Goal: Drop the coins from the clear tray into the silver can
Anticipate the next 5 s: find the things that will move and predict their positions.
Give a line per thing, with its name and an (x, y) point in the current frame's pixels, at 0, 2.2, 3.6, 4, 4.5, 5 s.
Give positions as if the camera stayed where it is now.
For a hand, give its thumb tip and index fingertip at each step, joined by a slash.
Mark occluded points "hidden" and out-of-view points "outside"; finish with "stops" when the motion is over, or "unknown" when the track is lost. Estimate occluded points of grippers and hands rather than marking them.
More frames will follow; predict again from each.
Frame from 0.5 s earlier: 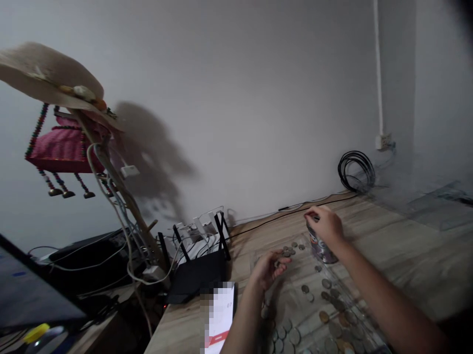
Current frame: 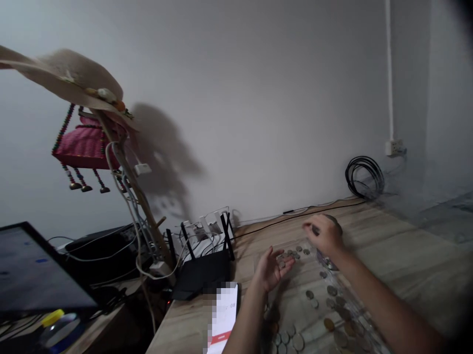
handful of coins: hidden hidden hidden (299, 331) (280, 318) (286, 317)
left hand: (275, 246)/(286, 251) outside outside (299, 309)/(301, 308) (278, 302)/(279, 305) (285, 304)/(290, 300)
right hand: (307, 226)/(304, 228) outside/(357, 342) (365, 351)/(363, 349) (322, 319)/(318, 307) outside (304, 321)/(299, 316)

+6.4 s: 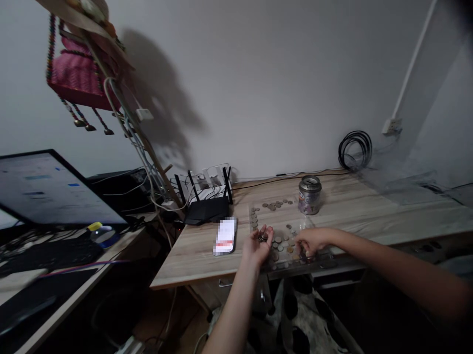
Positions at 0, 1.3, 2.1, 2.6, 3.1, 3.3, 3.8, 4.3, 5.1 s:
handful of coins: (263, 237) (269, 207) (271, 209) stops
silver coin: hidden hidden hidden (275, 203) (276, 200) (300, 177) (310, 179) hidden hidden
left hand: (260, 232)/(261, 226) (271, 204)/(272, 202) (274, 205)/(276, 204) (277, 204)/(274, 204) (277, 202)/(276, 206) (278, 203)/(275, 207) (279, 205)/(276, 207) (277, 203)/(276, 205) (277, 207)/(277, 204)
right hand: (312, 258)/(301, 254) (309, 177)/(309, 179) (294, 185)/(291, 184) (303, 179)/(301, 177) (278, 198)/(277, 200) (301, 180)/(299, 178) (312, 179)/(311, 179) (276, 203)/(273, 203) (300, 181)/(296, 180)

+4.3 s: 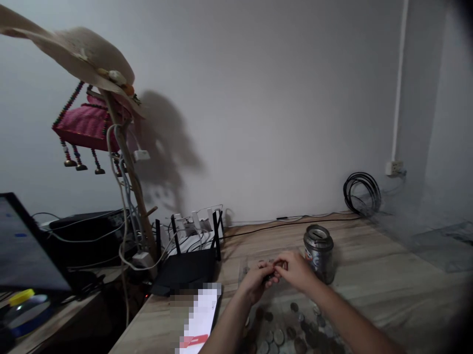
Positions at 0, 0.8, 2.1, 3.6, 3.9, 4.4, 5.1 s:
right hand: (276, 267)/(272, 267) (306, 236)/(301, 234) (294, 245)/(291, 243) (283, 262)/(279, 264) (319, 228)/(319, 228) (312, 232)/(308, 228) (293, 246)/(290, 247)

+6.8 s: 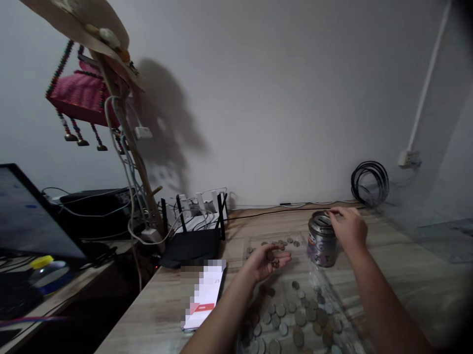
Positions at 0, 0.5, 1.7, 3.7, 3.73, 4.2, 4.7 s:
handful of coins: (274, 263) (273, 260) (274, 259) (277, 252) (277, 252) hidden hidden
left hand: (277, 247)/(284, 247) (275, 248)/(281, 247) (277, 254)/(283, 249) (268, 233)/(285, 237) (268, 233)/(286, 238) (273, 242)/(280, 244) (287, 277)/(282, 267)
right hand: (328, 212)/(327, 213) (325, 216)/(324, 216) (326, 218)/(325, 218) (281, 245)/(277, 250) (283, 242)/(279, 247) (327, 216)/(326, 218) (281, 280)/(279, 264)

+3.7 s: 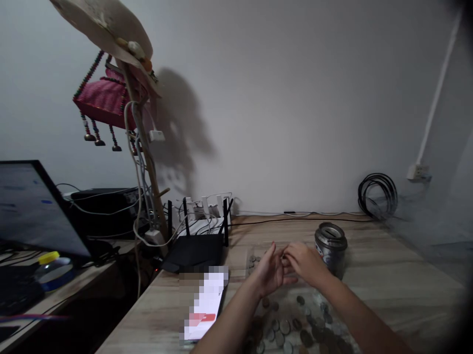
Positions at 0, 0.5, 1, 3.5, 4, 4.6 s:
left hand: (275, 242)/(293, 248) (279, 251)/(286, 255) (293, 291)/(288, 279) (282, 315)/(280, 306) (272, 296)/(273, 296) (275, 310)/(278, 304)
right hand: (290, 253)/(285, 258) (335, 227)/(334, 230) (287, 293)/(284, 275) (299, 305)/(292, 297) (307, 329)/(296, 313) outside

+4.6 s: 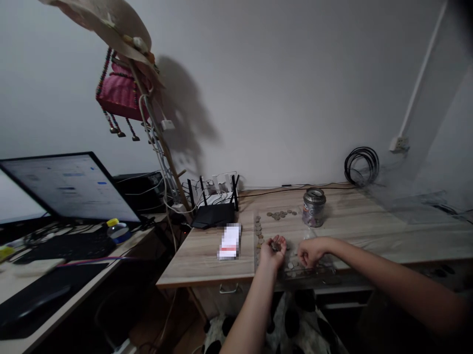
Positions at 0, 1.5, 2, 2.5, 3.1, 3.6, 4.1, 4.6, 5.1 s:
handful of coins: (275, 246) (279, 232) (268, 215) (260, 215) (272, 218) (265, 217) (274, 220) stops
silver coin: hidden hidden hidden hidden hidden hidden (278, 212) (290, 199) (315, 192)
left hand: (273, 240)/(275, 237) (279, 225)/(280, 221) (272, 209)/(275, 207) (264, 208)/(267, 206) (276, 208)/(281, 214) (271, 213)/(272, 210) (280, 210)/(280, 216) stops
right hand: (311, 269)/(307, 268) (278, 226)/(276, 229) (311, 189)/(311, 191) (300, 192)/(296, 190) (279, 207)/(278, 210) (316, 190)/(316, 191) (295, 196)/(292, 195) (292, 200)/(289, 201) (317, 190)/(317, 193)

